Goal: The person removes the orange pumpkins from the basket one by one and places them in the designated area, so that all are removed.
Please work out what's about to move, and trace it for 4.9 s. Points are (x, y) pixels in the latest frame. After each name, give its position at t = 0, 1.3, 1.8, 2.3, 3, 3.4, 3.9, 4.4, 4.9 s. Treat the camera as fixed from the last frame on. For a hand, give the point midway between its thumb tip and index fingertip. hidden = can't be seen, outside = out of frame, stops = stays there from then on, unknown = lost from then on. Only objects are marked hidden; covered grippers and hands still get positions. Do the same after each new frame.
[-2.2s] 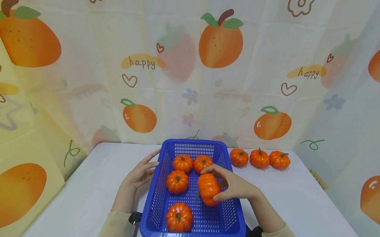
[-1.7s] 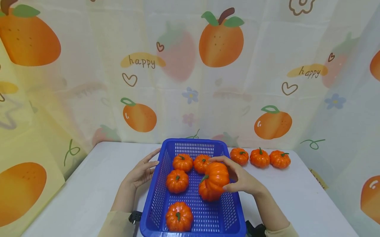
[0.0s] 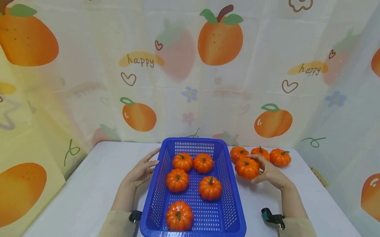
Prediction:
right hand: (245, 168) (242, 173) (245, 171) (249, 160) (238, 158) (221, 161) (202, 169) (198, 183) (202, 188)

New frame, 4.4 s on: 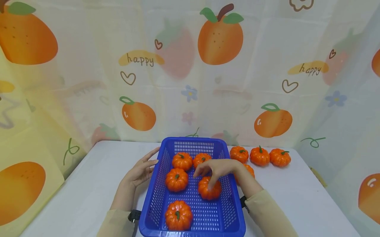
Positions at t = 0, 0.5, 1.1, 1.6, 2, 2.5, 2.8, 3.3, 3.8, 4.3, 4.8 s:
small orange pumpkin: (209, 188) (209, 188) (205, 186) (204, 172) (207, 165) (219, 154) (234, 147) (254, 144) (270, 148) (274, 159) (270, 170)
right hand: (197, 183) (201, 187) (196, 185) (195, 167) (201, 157) (216, 148) (228, 146) (249, 141) (265, 145) (268, 157) (267, 169)

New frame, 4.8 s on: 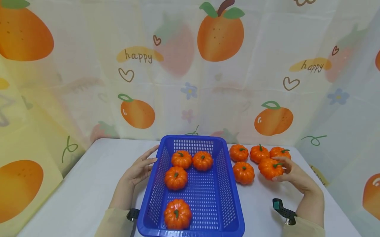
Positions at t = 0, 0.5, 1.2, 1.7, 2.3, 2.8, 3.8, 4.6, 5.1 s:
right hand: (268, 168) (266, 172) (263, 172) (264, 171) (269, 167) (273, 156) (239, 153) (187, 191) (176, 204)

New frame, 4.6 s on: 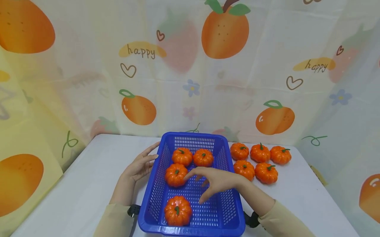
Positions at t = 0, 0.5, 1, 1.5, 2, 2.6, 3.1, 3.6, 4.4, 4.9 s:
small orange pumpkin: (178, 211) (178, 211) (178, 211) (181, 210) (182, 210) (185, 196) (187, 185) (193, 176) (217, 158) (246, 146)
right hand: (188, 189) (177, 201) (177, 206) (181, 206) (179, 205) (181, 193) (184, 182) (191, 171) (215, 154) (246, 142)

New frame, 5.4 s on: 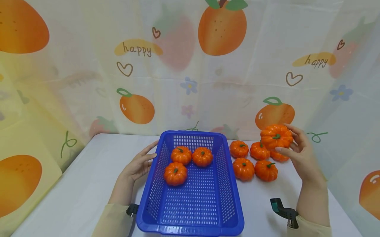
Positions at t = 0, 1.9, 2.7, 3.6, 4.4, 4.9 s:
small orange pumpkin: (277, 138) hidden (289, 171) stops

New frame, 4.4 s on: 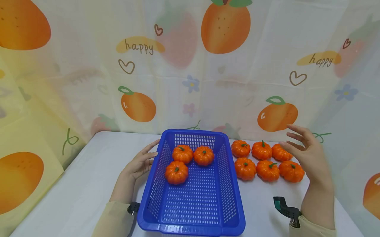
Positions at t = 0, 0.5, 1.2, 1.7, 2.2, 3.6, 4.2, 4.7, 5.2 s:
small orange pumpkin: (176, 172) (176, 172) (176, 172) (176, 172) (176, 173) (175, 179) (177, 177) (180, 164) (192, 141)
right hand: (279, 133) (240, 117) (183, 132) (171, 156) (172, 166) (172, 176) (174, 176) (176, 164) (187, 141)

